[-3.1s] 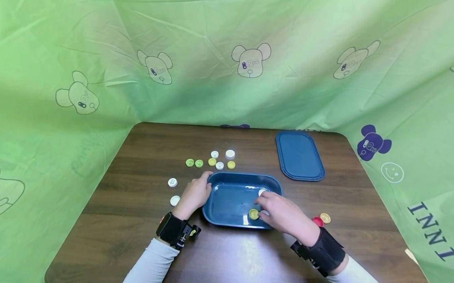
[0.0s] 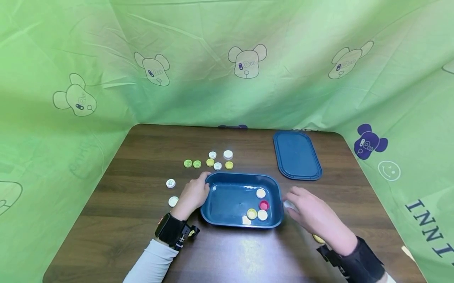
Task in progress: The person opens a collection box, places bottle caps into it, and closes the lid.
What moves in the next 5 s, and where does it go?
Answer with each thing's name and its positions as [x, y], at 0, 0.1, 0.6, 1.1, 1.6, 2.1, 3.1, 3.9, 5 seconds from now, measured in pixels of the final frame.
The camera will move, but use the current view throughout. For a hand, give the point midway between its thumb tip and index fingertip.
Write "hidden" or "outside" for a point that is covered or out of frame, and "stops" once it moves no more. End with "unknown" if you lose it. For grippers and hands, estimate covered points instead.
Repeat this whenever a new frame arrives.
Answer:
white bottle cap: [289, 205] [279, 202] [257, 199] [247, 189] stops
red bottle cap: [314, 220] [314, 220] [314, 220] [314, 220] [314, 220] [314, 220] [314, 220] [314, 219] [299, 201]
right hand: [287, 211] [278, 208] [255, 205] [260, 203] [281, 199] [312, 205] [317, 225] [317, 225] [301, 207]

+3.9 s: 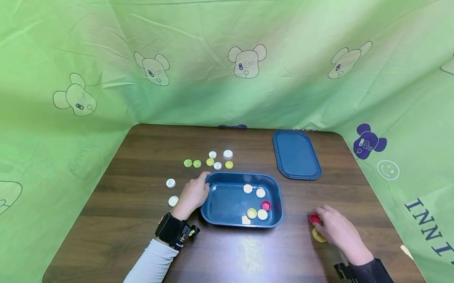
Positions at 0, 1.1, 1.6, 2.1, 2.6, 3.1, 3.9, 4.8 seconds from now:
red bottle cap: [314, 219] [299, 201] [263, 197] [253, 202] stops
right hand: [317, 224] [301, 207] [263, 203] [258, 202] [266, 201] [290, 195] [329, 215] [325, 217]

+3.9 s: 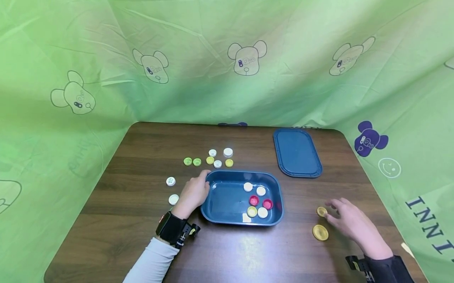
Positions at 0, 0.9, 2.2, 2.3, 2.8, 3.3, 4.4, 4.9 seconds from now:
small gold bottle cap: [321, 211] [322, 212] [283, 190] [274, 190] [251, 195] [242, 199] stops
right hand: [330, 213] [325, 216] [281, 196] [272, 196] [248, 201] [256, 198] [318, 224] [318, 235]

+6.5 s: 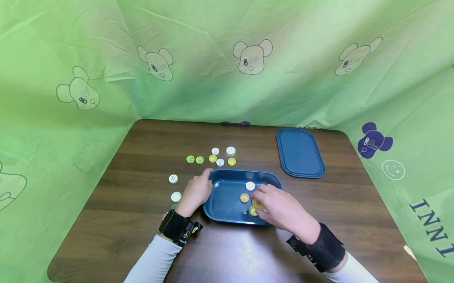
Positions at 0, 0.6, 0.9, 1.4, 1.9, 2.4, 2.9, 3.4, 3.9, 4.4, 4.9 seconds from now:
large gold bottle cap: [258, 204] [244, 209] stops
left hand: [211, 177] [211, 178] [211, 177] [211, 177] [211, 177] [212, 177] [212, 178] [193, 179] [173, 199] [170, 222] [169, 223]
right hand: [255, 209] [240, 214] [241, 213] [264, 199] [280, 193] [280, 190] [282, 191] stops

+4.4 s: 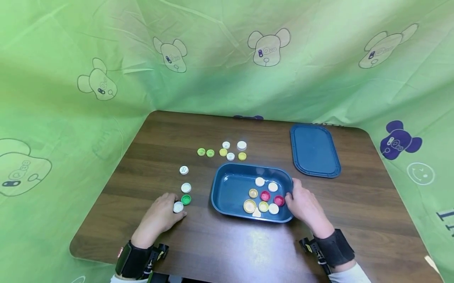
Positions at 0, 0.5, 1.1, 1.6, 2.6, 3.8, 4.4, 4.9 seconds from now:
white bottle cap: [178, 207] [178, 207] [203, 192] [235, 198] [238, 203] stops
dark green bottle cap: [186, 200] [186, 200] [186, 200] [186, 200] [186, 200] [186, 199] [187, 200] [207, 186]
left hand: [179, 212] [177, 213] [204, 197] [237, 202] [232, 194] [187, 201] [186, 205] [208, 191]

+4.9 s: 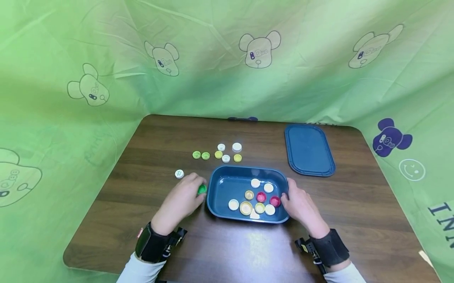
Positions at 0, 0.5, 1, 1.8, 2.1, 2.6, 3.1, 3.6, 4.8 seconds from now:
dark green bottle cap: [202, 189] [234, 188] [239, 189] [238, 193] stops
white bottle cap: [182, 191] [182, 191] [182, 191] [183, 191] [183, 191] [183, 191] [198, 183] [231, 183] [243, 185]
left hand: [203, 193] [235, 192] [241, 191] [198, 182] [184, 190] [182, 194] [198, 185] [234, 185] [245, 182]

